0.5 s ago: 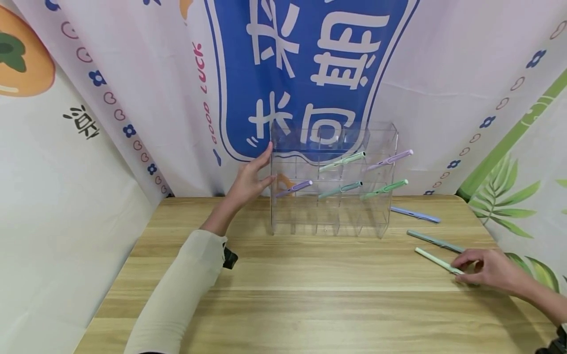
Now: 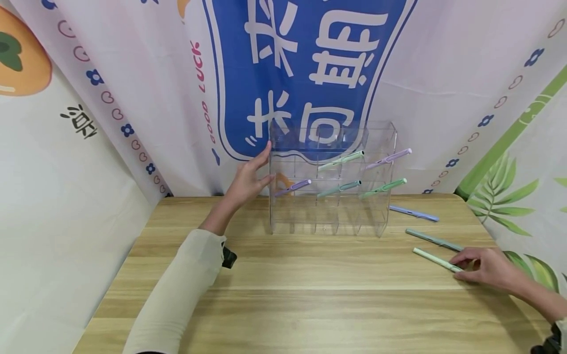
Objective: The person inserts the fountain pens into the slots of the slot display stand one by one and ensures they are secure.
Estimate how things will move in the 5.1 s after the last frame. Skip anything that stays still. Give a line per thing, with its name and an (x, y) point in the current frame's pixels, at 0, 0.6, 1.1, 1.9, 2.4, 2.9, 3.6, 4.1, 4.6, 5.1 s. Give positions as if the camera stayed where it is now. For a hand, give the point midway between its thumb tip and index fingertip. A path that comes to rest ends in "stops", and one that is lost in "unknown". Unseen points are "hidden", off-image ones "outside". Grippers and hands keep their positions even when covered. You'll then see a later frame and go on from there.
pale mint fountain pen: (438, 261) (439, 264) (438, 264) (429, 249) (412, 238) (392, 233) (370, 225) (352, 219) (331, 216) (316, 213)
right hand: (444, 270) (444, 270) (442, 266) (429, 251) (411, 241) (391, 235) (370, 228) (352, 221) (332, 217) (316, 214)

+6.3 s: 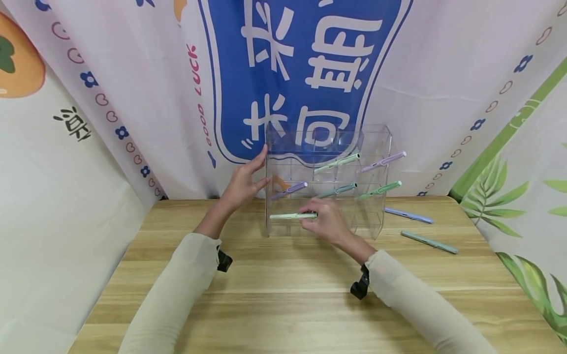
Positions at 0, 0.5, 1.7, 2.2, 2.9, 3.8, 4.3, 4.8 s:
right hand: (292, 215) (288, 218) (285, 220) (291, 218) (313, 225) (354, 233) (376, 232) (396, 232)

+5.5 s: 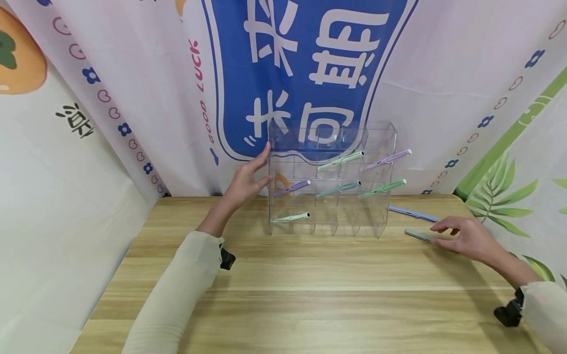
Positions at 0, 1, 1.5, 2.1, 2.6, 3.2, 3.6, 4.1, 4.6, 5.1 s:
right hand: (424, 236) (432, 245) (433, 246) (433, 244) (432, 242) (434, 241) (436, 238) (436, 234) (429, 232) (418, 231)

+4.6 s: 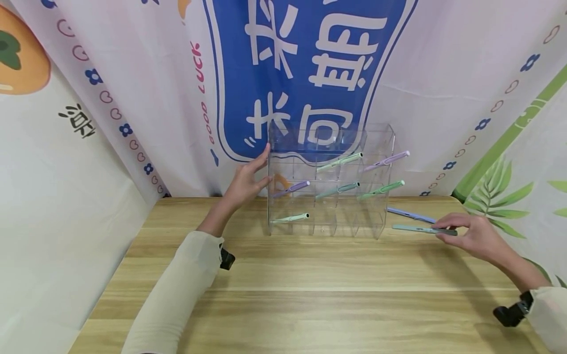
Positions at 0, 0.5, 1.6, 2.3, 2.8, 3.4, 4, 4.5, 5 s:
gray-green fountain pen: (425, 230) (415, 229) (376, 215) (356, 214) (345, 215) (339, 217) (336, 220) stops
right hand: (427, 233) (416, 232) (378, 218) (356, 215) (344, 217) (338, 217) (333, 218) (333, 219) (344, 219)

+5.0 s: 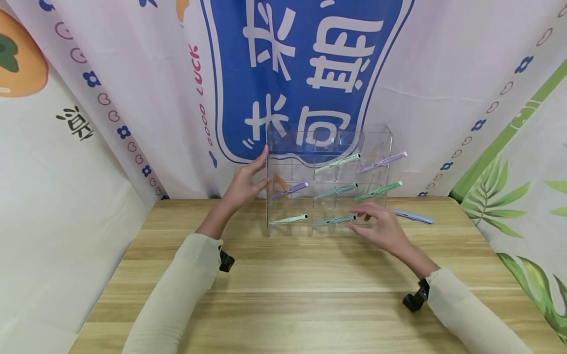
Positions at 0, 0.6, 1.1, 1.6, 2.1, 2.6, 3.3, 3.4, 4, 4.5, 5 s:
right hand: (342, 219) (367, 222) (390, 220) (400, 218) (406, 218) (408, 218) (407, 219) (407, 219) (405, 220) stops

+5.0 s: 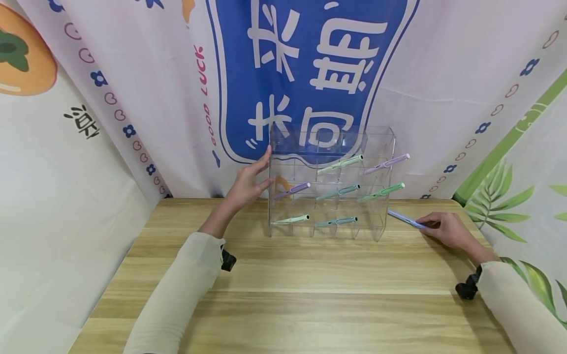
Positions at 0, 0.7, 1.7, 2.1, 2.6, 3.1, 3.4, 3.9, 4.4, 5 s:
blue fountain pen: (409, 220) (413, 228) (423, 227) (425, 227) (424, 226) (415, 224) (408, 220) (394, 220) (388, 221) (382, 224)
right hand: (410, 226) (416, 232) (425, 231) (426, 230) (425, 229) (417, 227) (409, 224) (395, 224) (389, 223) (383, 224)

